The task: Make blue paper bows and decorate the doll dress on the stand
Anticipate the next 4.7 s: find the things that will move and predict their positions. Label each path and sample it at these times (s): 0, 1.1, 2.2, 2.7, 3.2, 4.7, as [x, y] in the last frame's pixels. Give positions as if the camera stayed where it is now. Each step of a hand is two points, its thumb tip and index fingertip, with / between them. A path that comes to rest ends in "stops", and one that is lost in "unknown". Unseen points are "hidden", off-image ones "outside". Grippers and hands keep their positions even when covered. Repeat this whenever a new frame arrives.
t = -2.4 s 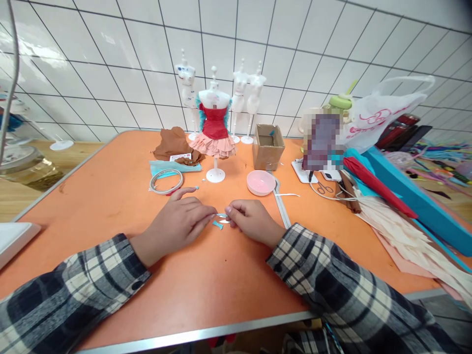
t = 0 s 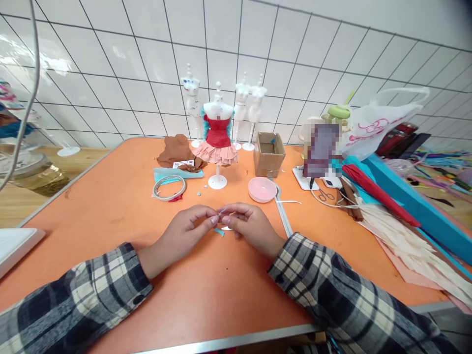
left hand: [219, 217]/[219, 225] [220, 217]/[211, 206] [220, 221]/[219, 219] stops
right hand: [222, 218]/[219, 214] [219, 224]/[221, 214] [220, 224]/[223, 223] [222, 220]/[224, 219] [221, 219]/[223, 217] [219, 224]/[224, 223]

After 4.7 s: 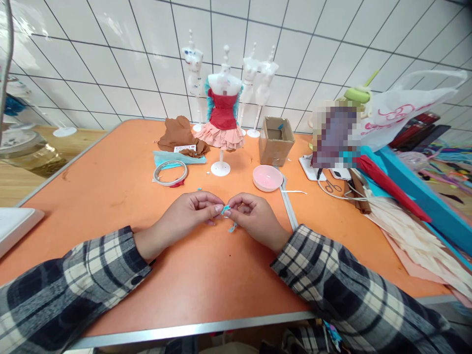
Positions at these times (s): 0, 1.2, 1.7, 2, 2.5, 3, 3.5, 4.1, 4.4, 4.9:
left hand: [227, 206]/[223, 206] [224, 206]/[223, 208] [226, 206]/[226, 208] [225, 205]/[226, 210] [220, 210]/[222, 210] [220, 209]/[224, 214] [224, 209]/[224, 204] [221, 208]/[223, 209] [224, 209]/[225, 215] [223, 218]/[229, 214]

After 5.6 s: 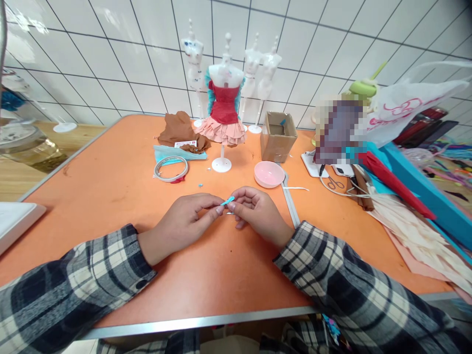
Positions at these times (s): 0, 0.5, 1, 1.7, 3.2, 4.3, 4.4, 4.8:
small blue paper bow: [228, 202] [228, 202] [228, 199] [218, 192] [222, 213] [229, 207] [229, 206] [222, 199]
black thread snips: hidden hidden [230, 213] [243, 205] [239, 210] [244, 212] [242, 213] [254, 187]
left hand: [223, 209]/[227, 211] [223, 206]/[226, 213] [226, 204]/[226, 214] [215, 192]/[214, 205] [223, 208]/[215, 222] [220, 212]/[222, 217] [221, 211]/[223, 218] [217, 201]/[215, 214]
right hand: [226, 205]/[231, 202] [225, 206]/[228, 202] [226, 205]/[229, 203] [249, 207]/[249, 205] [233, 218]/[240, 208] [233, 213]/[236, 224] [231, 214]/[232, 226] [252, 201]/[246, 196]

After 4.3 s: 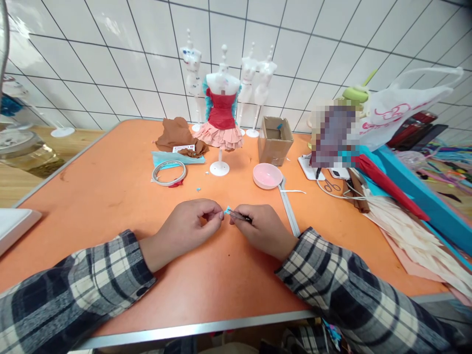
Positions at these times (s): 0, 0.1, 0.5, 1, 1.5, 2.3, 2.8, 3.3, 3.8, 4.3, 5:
small blue paper bow: [227, 211] [227, 210] [220, 203] [224, 203] [227, 205] [223, 200] [223, 188] [229, 189] [226, 199] stops
black thread snips: [242, 216] [240, 217] [251, 191] [239, 209] [240, 210] [244, 201] [274, 202] stops
left hand: [218, 216]/[221, 221] [219, 215]/[221, 222] [215, 205]/[213, 218] [218, 206]/[218, 216] [221, 207]/[221, 218] [221, 203]/[216, 218] [221, 192]/[221, 198] [224, 192]/[224, 195] [228, 196]/[227, 198] [224, 193]/[221, 197] [226, 196]/[222, 201]
right hand: [231, 217]/[234, 227] [229, 218]/[230, 230] [249, 205]/[244, 200] [232, 214]/[234, 209] [231, 214]/[234, 210] [242, 205]/[244, 200] [244, 187]/[238, 180] [234, 189]/[234, 188] [229, 202]/[229, 204] stops

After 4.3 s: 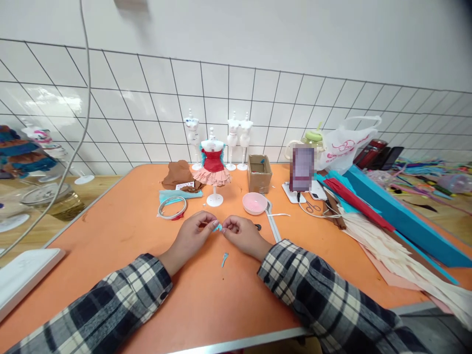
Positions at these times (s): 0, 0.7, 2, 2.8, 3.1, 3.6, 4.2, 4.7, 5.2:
left hand: [218, 220]/[217, 225] [220, 223]/[218, 228] [221, 232]/[220, 236] [222, 230]/[221, 234] [222, 229]/[220, 234] [220, 227]/[219, 229] [221, 226]/[220, 228] [221, 223]/[217, 228] [224, 227]/[220, 231]

